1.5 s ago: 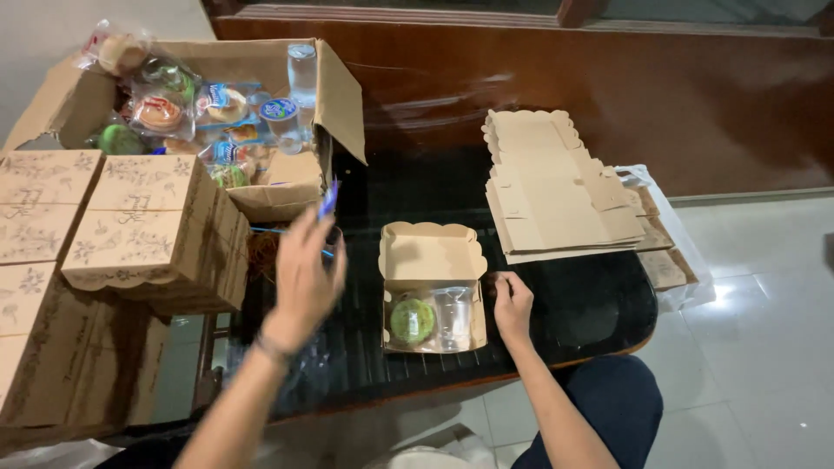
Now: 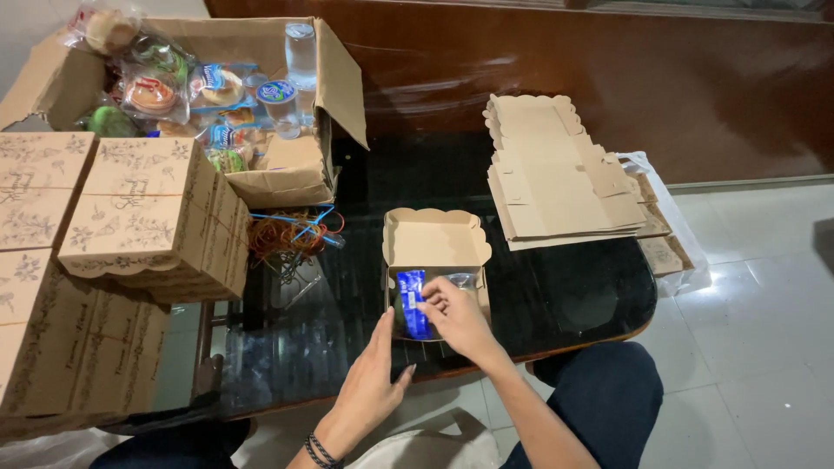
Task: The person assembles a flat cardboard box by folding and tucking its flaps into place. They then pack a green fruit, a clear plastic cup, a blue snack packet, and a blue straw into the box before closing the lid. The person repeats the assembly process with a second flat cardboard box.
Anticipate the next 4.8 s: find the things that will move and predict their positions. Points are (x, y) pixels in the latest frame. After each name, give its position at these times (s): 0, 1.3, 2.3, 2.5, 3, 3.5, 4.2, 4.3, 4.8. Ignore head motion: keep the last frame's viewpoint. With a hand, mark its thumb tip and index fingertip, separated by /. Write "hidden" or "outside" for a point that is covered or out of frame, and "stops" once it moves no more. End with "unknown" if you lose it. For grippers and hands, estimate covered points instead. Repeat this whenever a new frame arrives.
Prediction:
blue straw: hidden hidden (328, 213) (332, 209) (346, 212) (330, 198) (435, 311) (433, 304) (430, 281)
left hand: (413, 367)/(390, 308) (389, 368)/(390, 311) (322, 230)/(314, 228) (322, 223)/(319, 222) (337, 215)/(333, 216) (323, 194)/(322, 192) (418, 312)/(416, 311) (420, 315)/(419, 315) (401, 313)/(404, 304)
right hand: (420, 305)/(420, 301) (395, 337)/(398, 309) (481, 281)/(479, 272) (476, 283)/(475, 275) (470, 286)/(468, 276) (471, 284)/(467, 277) (426, 327)/(429, 322) (420, 335)/(434, 342) (426, 301)/(436, 314)

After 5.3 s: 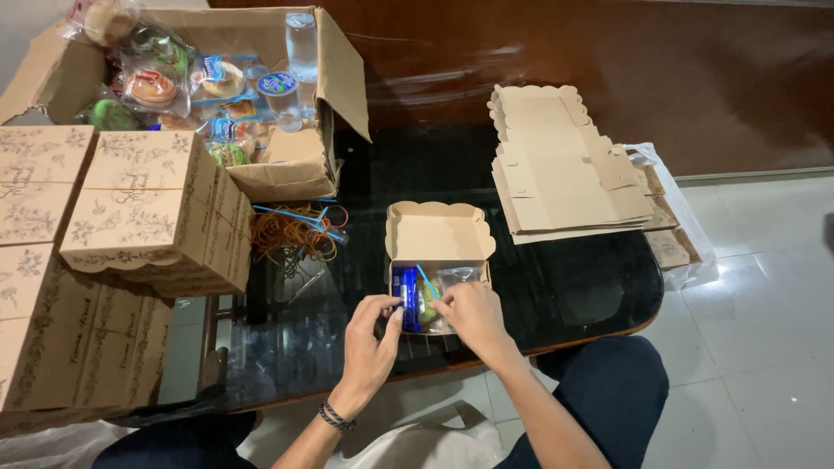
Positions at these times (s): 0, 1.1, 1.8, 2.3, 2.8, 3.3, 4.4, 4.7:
folded cardboard snack box: (439, 271) (439, 271) (417, 284) (417, 286) (417, 291) (421, 312) (416, 300) (409, 279)
blue straw: (431, 288) (428, 324) (428, 324) (428, 324) (428, 324) (428, 324) hidden hidden
left hand: (399, 311)/(402, 303) (389, 312)/(394, 303) (368, 289)/(360, 275) (365, 288)/(368, 276) (358, 294)/(369, 279) (359, 308)/(374, 277) (371, 352)/(367, 276) (374, 328)/(367, 273)
right hand: (429, 304)/(444, 315) (502, 261)/(506, 246) (456, 272)/(448, 275) (458, 264)/(452, 259) (465, 266)/(459, 258) (465, 296)/(456, 270) (463, 330)/(455, 261) (459, 308)/(453, 258)

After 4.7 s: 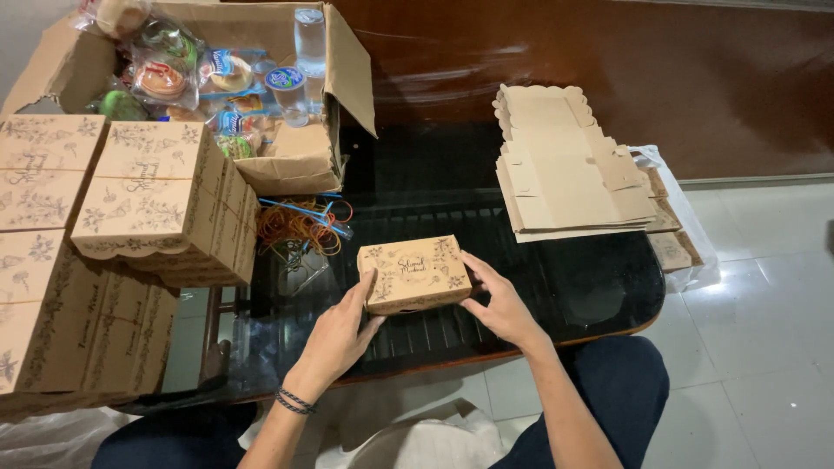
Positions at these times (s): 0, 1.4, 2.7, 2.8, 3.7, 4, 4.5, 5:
left hand: (378, 322)/(372, 267) (389, 308)/(376, 274) (400, 338)/(406, 282) (398, 340)/(406, 282) (352, 295)/(349, 266) (284, 291)/(272, 279) (282, 283)/(272, 273) (285, 280)/(278, 278)
right hand: (463, 304)/(458, 254) (447, 294)/(453, 267) (410, 321)/(414, 279) (410, 320)/(415, 280) (432, 302)/(443, 265) (454, 282)/(463, 253) stops

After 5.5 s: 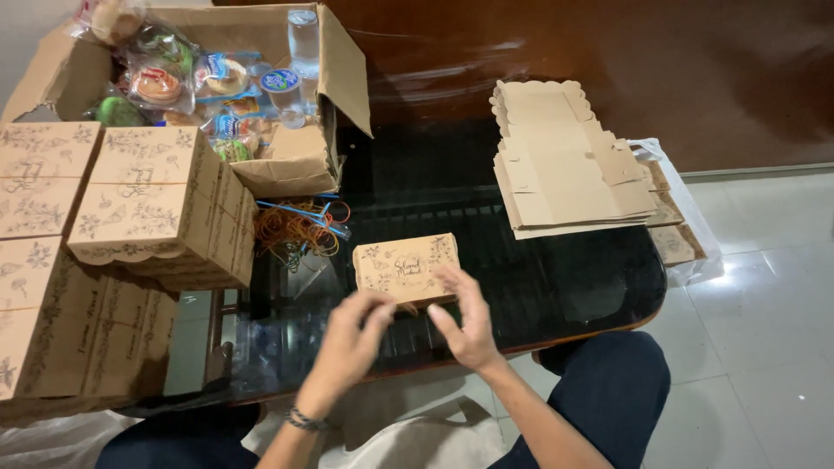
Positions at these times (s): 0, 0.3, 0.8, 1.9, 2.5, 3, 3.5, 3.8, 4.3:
folded cardboard snack box: (407, 270) (407, 270) (413, 270) (408, 272) (410, 290) (413, 290) (414, 291) (422, 295) (426, 285)
rubber band: (404, 307) (438, 299) (464, 293) (444, 298) (458, 249) (432, 268) (423, 277) (423, 284) (428, 261)
left hand: (389, 309)/(394, 309) (433, 302)/(428, 301) (423, 260)/(429, 248) (426, 230)/(425, 234) (431, 256)/(445, 230) (410, 251)/(440, 228) (404, 252)/(422, 254) (395, 262)/(403, 263) (366, 273)/(380, 254)
right hand: (433, 308)/(443, 267) (440, 318)/(438, 281) (459, 286)/(451, 290) (412, 314)/(466, 258) (435, 307)/(479, 252) (429, 305)/(441, 252) (451, 286)/(442, 281) (449, 282)/(438, 278) (463, 256)/(459, 241)

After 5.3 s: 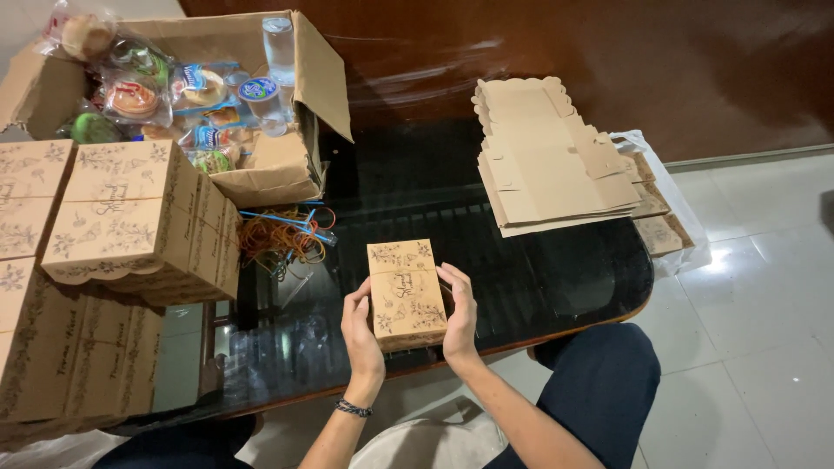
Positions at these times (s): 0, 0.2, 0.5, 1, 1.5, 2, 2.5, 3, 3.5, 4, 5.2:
folded cardboard snack box: (407, 293) (407, 293) (406, 293) (406, 292) (401, 290) (384, 300) (331, 347) (231, 373) (190, 356) (178, 359) (174, 353)
rubber band: (404, 272) (404, 274) (404, 276) (404, 280) (400, 278) (385, 289) (331, 343) (226, 361) (183, 345) (171, 350) (167, 345)
left hand: (362, 300)/(373, 285) (361, 302)/(361, 280) (359, 303)/(372, 289) (358, 302)/(373, 297) (361, 299)/(364, 298) (340, 349)/(340, 343) (331, 384)/(309, 378) (230, 407)/(208, 421) (167, 392)/(189, 412) (170, 412)/(150, 442) (346, 325)/(336, 296)
right hand: (459, 286)/(437, 270) (460, 285)/(437, 278) (458, 286)/(434, 272) (457, 283)/(440, 291) (445, 286)/(437, 281) (409, 307)/(412, 289) (364, 375)/(372, 317) (355, 381)/(357, 345) (372, 357)/(371, 328) (373, 355)/(373, 327) (503, 224)/(530, 207)

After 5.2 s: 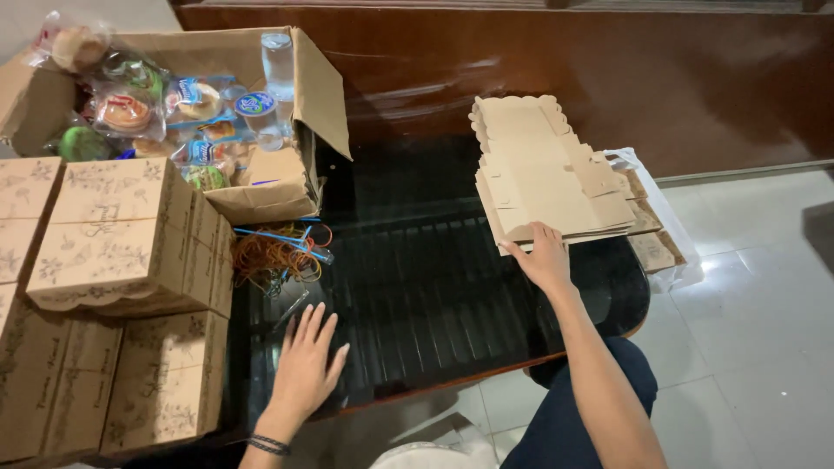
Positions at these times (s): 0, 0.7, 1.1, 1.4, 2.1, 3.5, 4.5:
flat cardboard box blank: (545, 169) (543, 167) (543, 169) (544, 167) (540, 169) (414, 248) (404, 240)
left hand: (345, 346)/(334, 316) (349, 347)/(338, 314) (349, 347)/(338, 314) (349, 347)/(337, 315) (349, 348)/(336, 314) (333, 342)/(314, 313) (350, 330)/(348, 316)
right hand: (503, 241)/(529, 224) (502, 237)/(525, 226) (503, 239)/(528, 225) (518, 229)/(527, 225) (558, 212)/(557, 231) (407, 347)/(407, 313) (468, 295)/(467, 283)

